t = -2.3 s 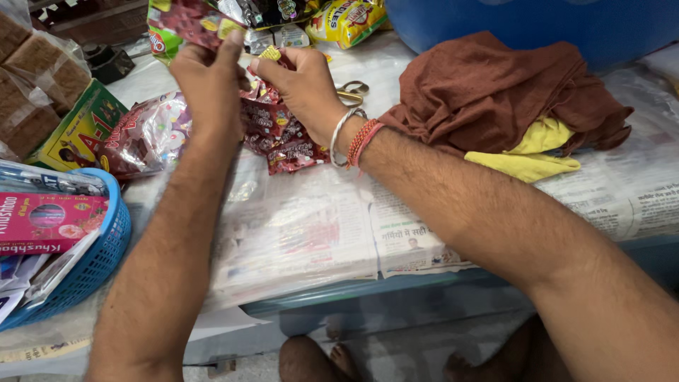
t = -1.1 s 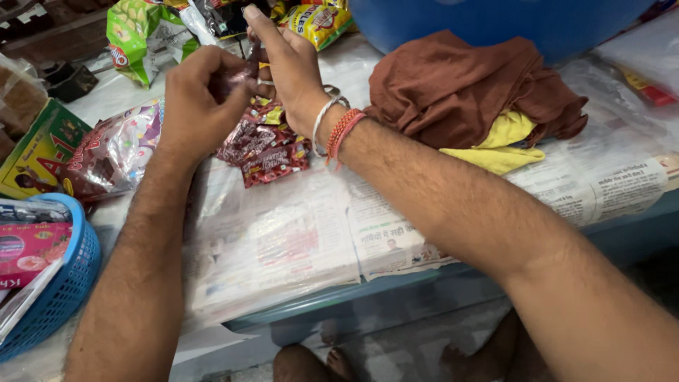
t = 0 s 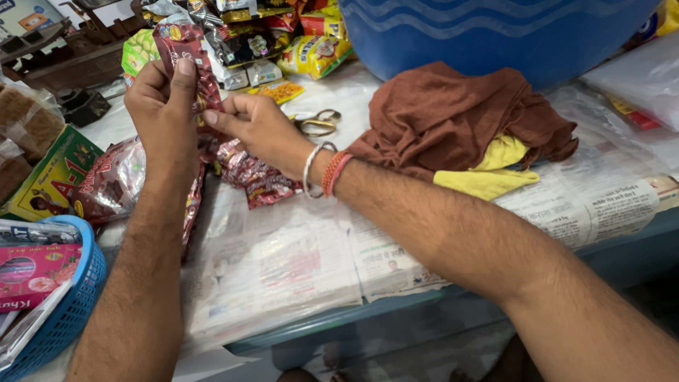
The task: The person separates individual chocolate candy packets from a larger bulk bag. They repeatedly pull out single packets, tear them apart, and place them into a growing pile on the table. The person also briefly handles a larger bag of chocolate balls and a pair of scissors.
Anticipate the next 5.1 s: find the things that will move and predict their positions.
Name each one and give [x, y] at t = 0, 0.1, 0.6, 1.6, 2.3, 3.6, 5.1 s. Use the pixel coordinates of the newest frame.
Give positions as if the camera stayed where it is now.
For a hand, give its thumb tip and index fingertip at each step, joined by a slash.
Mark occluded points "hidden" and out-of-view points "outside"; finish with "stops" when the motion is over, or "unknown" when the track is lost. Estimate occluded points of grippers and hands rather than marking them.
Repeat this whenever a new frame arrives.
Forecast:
strip of maroon chocolate packets: [206, 133] [206, 133] [213, 141] [216, 142] [220, 145] [221, 149] [224, 143]
maroon chocolate packet: [185, 58] [185, 58] [183, 71] [180, 77] [194, 71] [192, 71] hidden
left hand: [184, 62]/[193, 71] [185, 62]/[194, 70] [202, 76]/[209, 86] [200, 75]/[205, 83] [217, 84]/[225, 94] [215, 81]/[222, 93] [229, 101]/[220, 115]
right hand: [208, 115]/[210, 128] [207, 116]/[209, 129] [214, 116]/[207, 132] [215, 114]/[214, 121] [219, 116]/[212, 120] [218, 116]/[216, 125] [233, 81]/[231, 91]

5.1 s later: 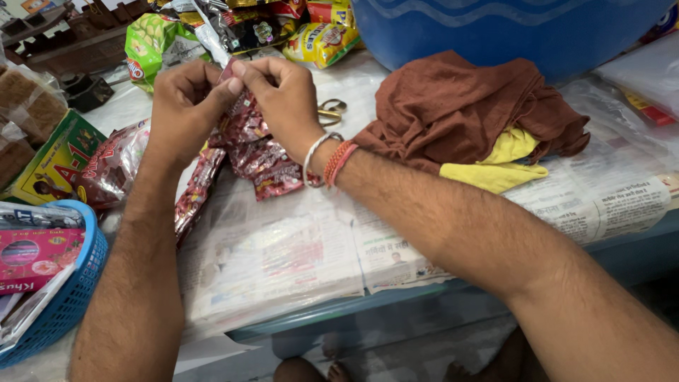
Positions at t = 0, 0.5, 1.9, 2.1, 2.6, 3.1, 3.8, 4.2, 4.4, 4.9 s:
strip of maroon chocolate packets: [228, 129] [210, 144] [216, 141] [215, 141] [220, 141] [218, 145] [227, 152] [230, 156] stops
maroon chocolate packet: [239, 93] [204, 67] [179, 67] [179, 66] [179, 69] [183, 64] [185, 70] [183, 72] [180, 72] [200, 64]
left hand: [233, 85]/[224, 99] [194, 51]/[187, 73] [182, 52]/[204, 69] [179, 51]/[203, 68] [174, 52]/[199, 67] [179, 49]/[203, 66] [178, 55]/[203, 66] [176, 58]/[203, 72] [168, 58]/[196, 72] [196, 57]/[215, 68]
right hand: [237, 64]/[235, 74] [202, 111]/[199, 118] [209, 113]/[207, 123] [209, 113]/[208, 124] [209, 110]/[207, 119] [209, 114]/[209, 124] stops

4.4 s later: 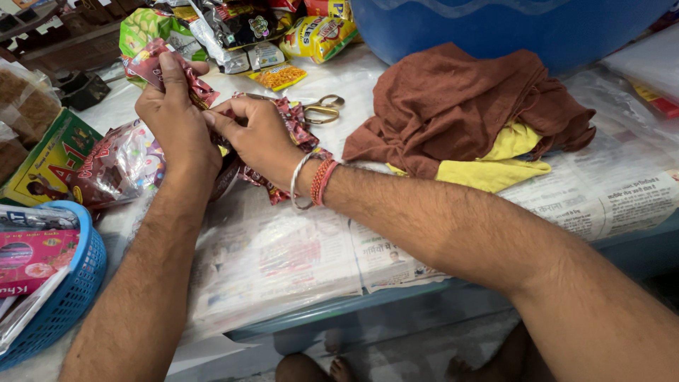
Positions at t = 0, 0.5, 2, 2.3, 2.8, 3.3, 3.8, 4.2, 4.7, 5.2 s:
strip of maroon chocolate packets: [228, 157] [226, 160] [219, 141] [216, 143] [212, 144] [214, 141] [200, 134] [171, 151] [174, 166] [173, 196]
maroon chocolate packet: [170, 70] [189, 61] [301, 112] stops
left hand: [161, 56]/[190, 70] [189, 55]/[210, 66] [221, 71]/[231, 87] [232, 72]/[222, 93] [192, 59]/[187, 67] [177, 51]/[173, 57] [106, 44]/[137, 59] outside/[21, 47] outside/[5, 63] [31, 75]/[19, 71]
right hand: [209, 118]/[206, 124] [208, 117]/[207, 119] [229, 68]/[232, 76] [232, 60]/[235, 69] [209, 114]/[209, 106] [214, 109]/[213, 100] [197, 159]/[199, 114] [200, 113]/[204, 101] [224, 84]/[237, 82] [216, 109]/[235, 97]

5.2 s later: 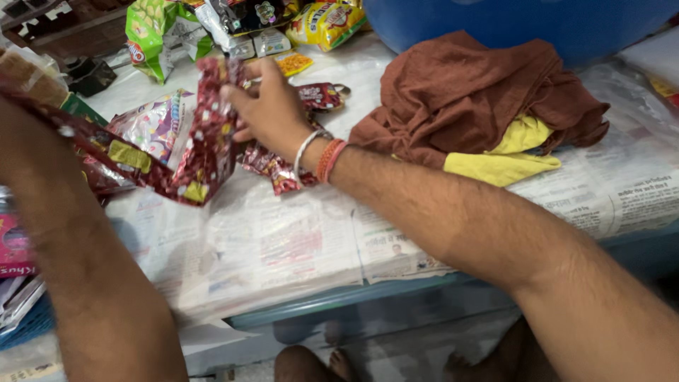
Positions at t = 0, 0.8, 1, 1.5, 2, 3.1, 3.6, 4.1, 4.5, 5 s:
strip of maroon chocolate packets: [182, 180] [200, 132] [216, 128] [222, 132] [226, 125] [239, 141] stops
left hand: [41, 54]/[29, 49] [158, 22]/[135, 8] [155, 31]/[143, 27] [176, 35]/[206, 48] [183, 46]/[210, 63] [219, 51]/[221, 61] [215, 50]/[217, 73] [214, 51]/[219, 73] [211, 47]/[217, 74] [207, 48]/[214, 74]
right hand: [227, 93]/[246, 81] [197, 102]/[200, 116] [216, 81]/[210, 97] [209, 98]/[202, 113] [219, 85]/[223, 111] [225, 80]/[228, 98] [217, 83]/[217, 92] [222, 82]/[220, 91] [224, 81]/[219, 82] [222, 85]/[222, 92]

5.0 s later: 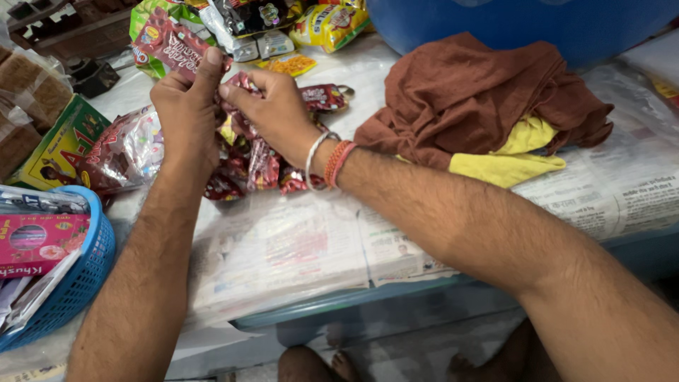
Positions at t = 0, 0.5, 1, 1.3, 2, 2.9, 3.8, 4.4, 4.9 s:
strip of maroon chocolate packets: [240, 140] [238, 150] [229, 134] [241, 140] [226, 144] [229, 142] [234, 146] stops
maroon chocolate packet: [178, 49] [175, 46] [320, 113] stops
maroon chocolate packet: hidden hidden hidden [242, 87] [195, 63] [180, 56] stops
left hand: [210, 53]/[217, 78] [208, 53]/[215, 69] [185, 47]/[212, 73] [203, 46]/[224, 85] [173, 39]/[178, 69] [201, 54]/[217, 73] [199, 48]/[213, 65] stops
right hand: [225, 90]/[225, 96] [208, 106]/[216, 119] [214, 81]/[213, 80] [232, 55]/[228, 66] [204, 104]/[206, 111] [223, 90]/[220, 114] [222, 85]/[214, 106] [218, 87]/[221, 114] [216, 89]/[216, 113]

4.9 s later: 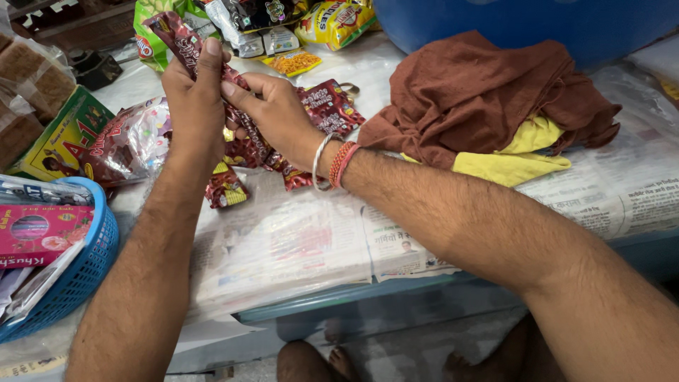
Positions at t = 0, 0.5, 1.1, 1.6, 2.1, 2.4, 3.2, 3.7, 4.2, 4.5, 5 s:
strip of maroon chocolate packets: [242, 143] [243, 143] [247, 146] [243, 146] [228, 158] [223, 160] [249, 113] [249, 112] [225, 109] [227, 112] [228, 115]
maroon chocolate packet: [186, 48] [184, 53] [186, 57] [183, 63] [182, 53] [276, 91] hidden hidden hidden hidden hidden
left hand: [210, 44]/[220, 60] [207, 48]/[218, 64] [207, 51]/[217, 69] [198, 46]/[211, 66] [206, 48]/[216, 62] [216, 56]/[228, 71] [257, 85]/[243, 83] [253, 80]/[240, 81] [203, 44]/[193, 56] [201, 42]/[214, 53] [199, 44]/[211, 48]
right hand: [224, 84]/[224, 109] [223, 88]/[221, 106] [226, 91]/[227, 110] [221, 101]/[220, 108] [204, 134]/[222, 140] [203, 125]/[214, 136] [255, 38]/[249, 41] [256, 33]/[250, 44] [224, 82]/[226, 94] [227, 82]/[228, 99] [221, 83]/[220, 106]

